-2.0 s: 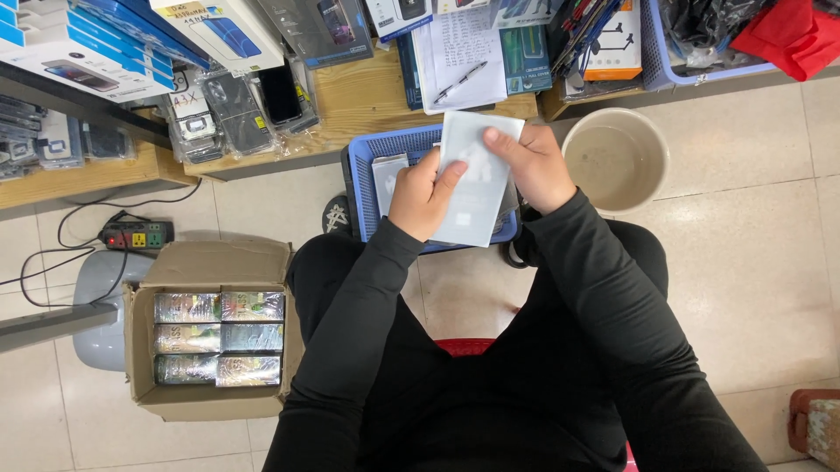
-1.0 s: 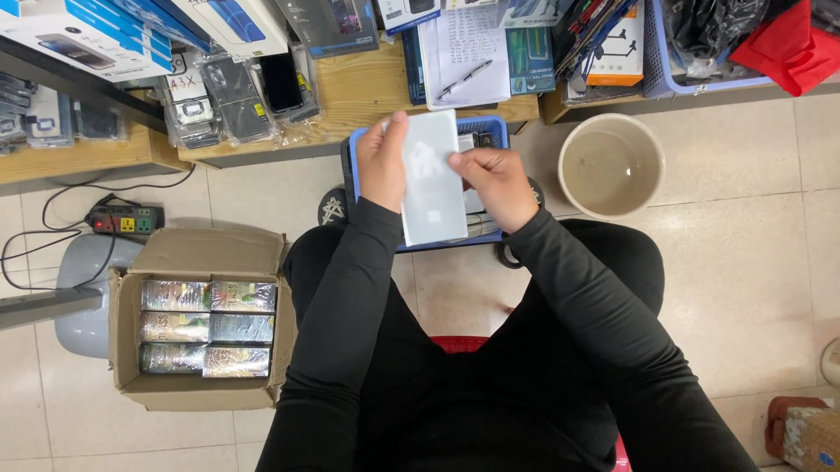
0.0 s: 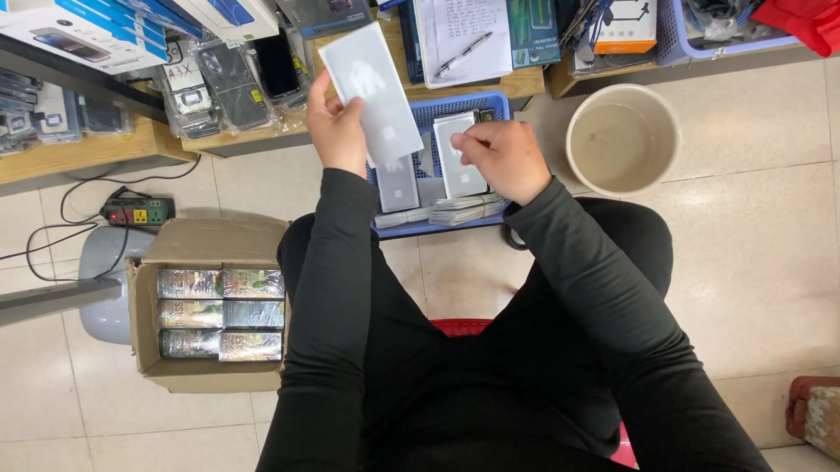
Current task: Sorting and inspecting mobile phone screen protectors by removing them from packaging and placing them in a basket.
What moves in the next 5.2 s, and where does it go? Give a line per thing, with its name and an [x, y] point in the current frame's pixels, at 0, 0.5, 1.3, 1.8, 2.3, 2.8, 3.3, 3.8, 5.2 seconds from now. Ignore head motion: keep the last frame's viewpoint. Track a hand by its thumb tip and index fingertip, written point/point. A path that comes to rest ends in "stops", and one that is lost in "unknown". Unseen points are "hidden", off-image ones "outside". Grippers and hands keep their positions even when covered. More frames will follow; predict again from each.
screen protector in white sleeve: [371, 92] [400, 164] stops
white protector sleeve: [458, 157] [458, 157] [458, 157] [460, 151] [464, 153] [456, 73] [328, 135] [349, 145] [524, 203]
black glass screen protector: [458, 157] [458, 157] [458, 157] [460, 151] [464, 153] [456, 73] [328, 135] [335, 58] [550, 101]
left hand: [355, 102]/[328, 73] [382, 177]/[383, 170] [460, 166]/[434, 166] [440, 164]/[437, 174] [441, 164]/[437, 164] [420, 100]/[425, 105] [348, 112]/[403, 71] [368, 114]/[456, 119] [483, 167]/[556, 191]
right hand: [455, 136]/[465, 162] [476, 133]/[469, 129] [510, 91]/[509, 87] [503, 99]/[502, 98] [503, 103]/[502, 99] [489, 106]/[495, 98] [417, 208]/[420, 224] [431, 190]/[422, 189] [576, 107]/[506, 61]

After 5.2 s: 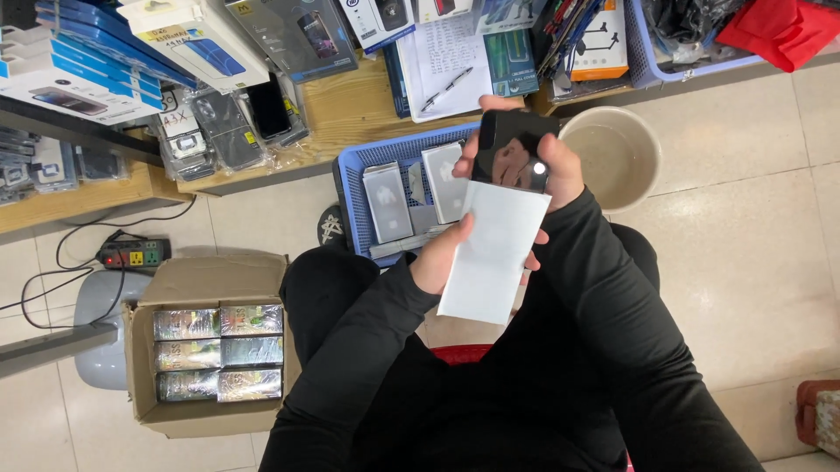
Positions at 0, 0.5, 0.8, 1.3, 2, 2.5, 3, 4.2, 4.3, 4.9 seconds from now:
white protector sleeve: [492, 253] [481, 257] [453, 276] [409, 220] [348, 202] [343, 203] [392, 211] [393, 154] [404, 155] [351, 138]
black glass screen protector: [512, 155] [526, 146] [465, 207] [445, 210] [374, 178] [368, 176] [426, 205] [422, 203] [432, 206] [395, 185]
left hand: [467, 199]/[539, 218] [455, 200]/[533, 209] [429, 187]/[497, 192] [405, 166]/[468, 168] [317, 145]/[391, 127] [311, 148]/[382, 127] [391, 169]/[447, 158] [390, 161]/[433, 144] [401, 168]/[435, 154] [351, 148]/[405, 140]
right hand: [549, 141]/[482, 100] [601, 88]/[544, 46] [485, 156]/[444, 127] [497, 161]/[460, 107] [400, 280]/[365, 233] [397, 288]/[364, 248] [460, 198]/[430, 143] [427, 226]/[396, 168] [437, 215]/[406, 157] [405, 281]/[368, 226]

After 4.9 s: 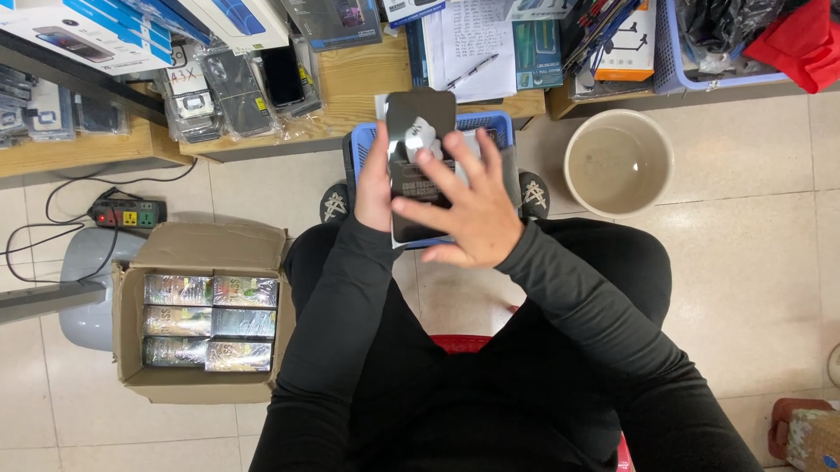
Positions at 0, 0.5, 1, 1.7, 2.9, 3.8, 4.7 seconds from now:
white protector sleeve: [382, 110] [417, 126] [421, 133] [410, 128] [331, 161] [343, 178] [401, 173]
black glass screen protector: [421, 165] [442, 183] [450, 187] [444, 182] [343, 130] [353, 136] [426, 164]
left hand: [381, 121]/[436, 119] [403, 137]/[431, 127] [417, 147]/[477, 147] [408, 144]/[462, 129] [282, 113]/[299, 67] [289, 121]/[306, 72] [413, 140]/[412, 87]
right hand: [425, 264]/[393, 205] [443, 214]/[416, 154] [478, 178]/[473, 108] [474, 168]/[472, 100] [438, 253]/[397, 201] [451, 224]/[428, 162] [452, 244]/[415, 192]

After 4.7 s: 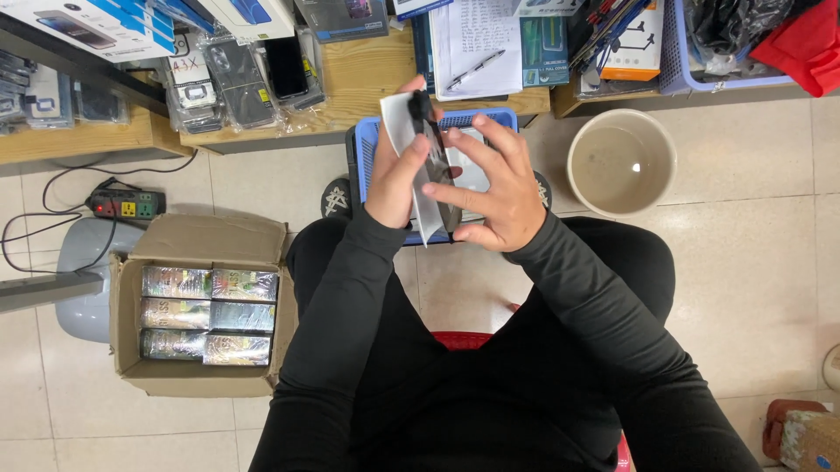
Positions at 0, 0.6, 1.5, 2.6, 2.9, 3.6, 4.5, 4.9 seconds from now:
white protector sleeve: [411, 168] [458, 181] [442, 167] [449, 175] [448, 173] [448, 175] [456, 181] [446, 180]
black glass screen protector: [436, 160] [478, 182] [525, 172] [527, 166] [521, 171] [521, 172] [499, 164] [471, 158]
left hand: [425, 134]/[423, 82] [500, 191]/[463, 105] [471, 154]/[440, 91] [463, 157]/[486, 119] [469, 155]/[479, 139] [471, 159]/[480, 152] [490, 163]/[476, 112] [466, 161]/[477, 115]
right hand: [461, 240]/[424, 187] [508, 158]/[491, 94] [588, 106]/[516, 76] [593, 105]/[525, 75] [587, 108]/[514, 83] [585, 112]/[515, 91] [538, 122]/[522, 76] [546, 123]/[536, 75]

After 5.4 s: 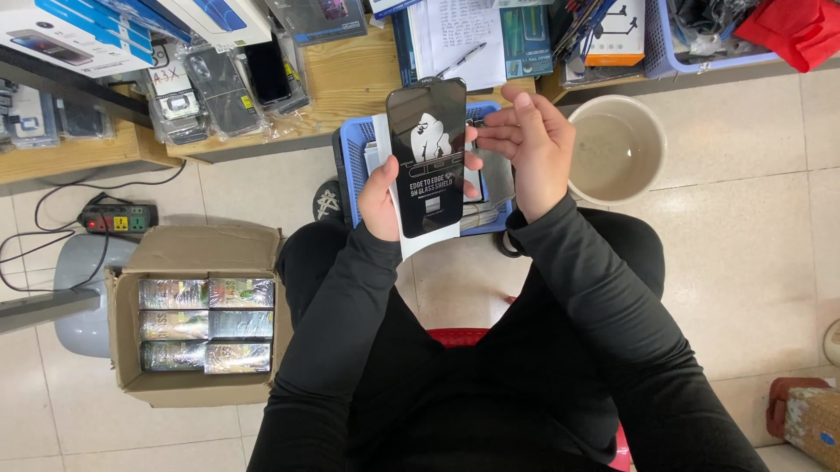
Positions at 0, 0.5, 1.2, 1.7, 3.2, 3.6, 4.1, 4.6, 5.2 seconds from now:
white protector sleeve: [417, 226] [420, 237] [421, 245] [420, 244] [457, 157] [454, 144] [461, 149] [450, 175] [422, 159]
black glass screen protector: [428, 157] [423, 158] [416, 160] [416, 155] [478, 136] [567, 101] [535, 108] [459, 123] [422, 159]
left hand: [395, 156]/[455, 125] [383, 148]/[448, 124] [372, 149]/[447, 130] [371, 136]/[445, 118] [468, 170]/[481, 122] [449, 150]/[458, 139] [450, 154]/[460, 133] [459, 153]/[447, 143] [416, 122]/[408, 129]
right hand: [524, 95]/[499, 93] [497, 111]/[497, 100] [501, 108]/[510, 147] [514, 131]/[529, 158] [471, 152]/[491, 74] [642, 67]/[618, 40] [579, 78]/[584, 51] [469, 153]/[465, 95] [425, 197]/[423, 190]

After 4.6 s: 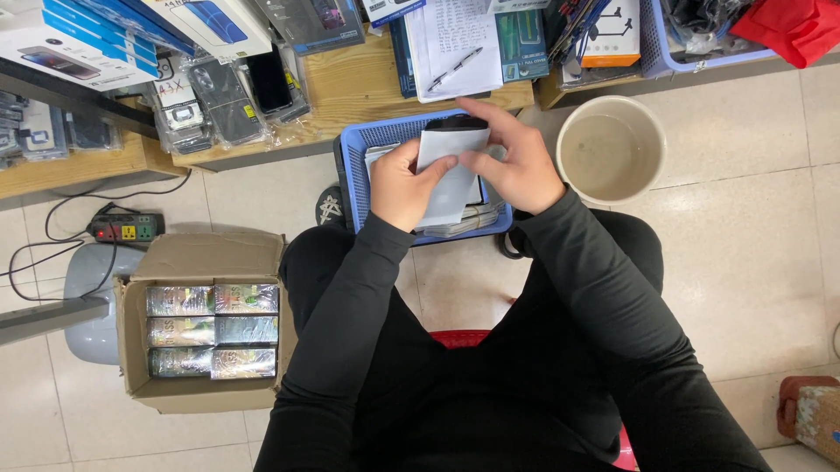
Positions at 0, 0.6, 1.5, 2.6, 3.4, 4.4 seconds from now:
white protector sleeve: [448, 177] [420, 163] [465, 177] [392, 164] [370, 131] [387, 178]
black glass screen protector: [455, 126] [420, 163] [465, 177] [392, 164] [370, 131] [387, 178]
left hand: [456, 156]/[444, 146] [412, 126]/[405, 133] [455, 162]/[438, 174] [362, 114]/[375, 121] [371, 153]/[350, 121] [409, 201]/[385, 181]
right hand: [465, 155]/[460, 99] [423, 199]/[421, 192] [479, 124]/[475, 153] [414, 183]/[414, 208] [439, 179]/[439, 198] [441, 194]/[470, 158]

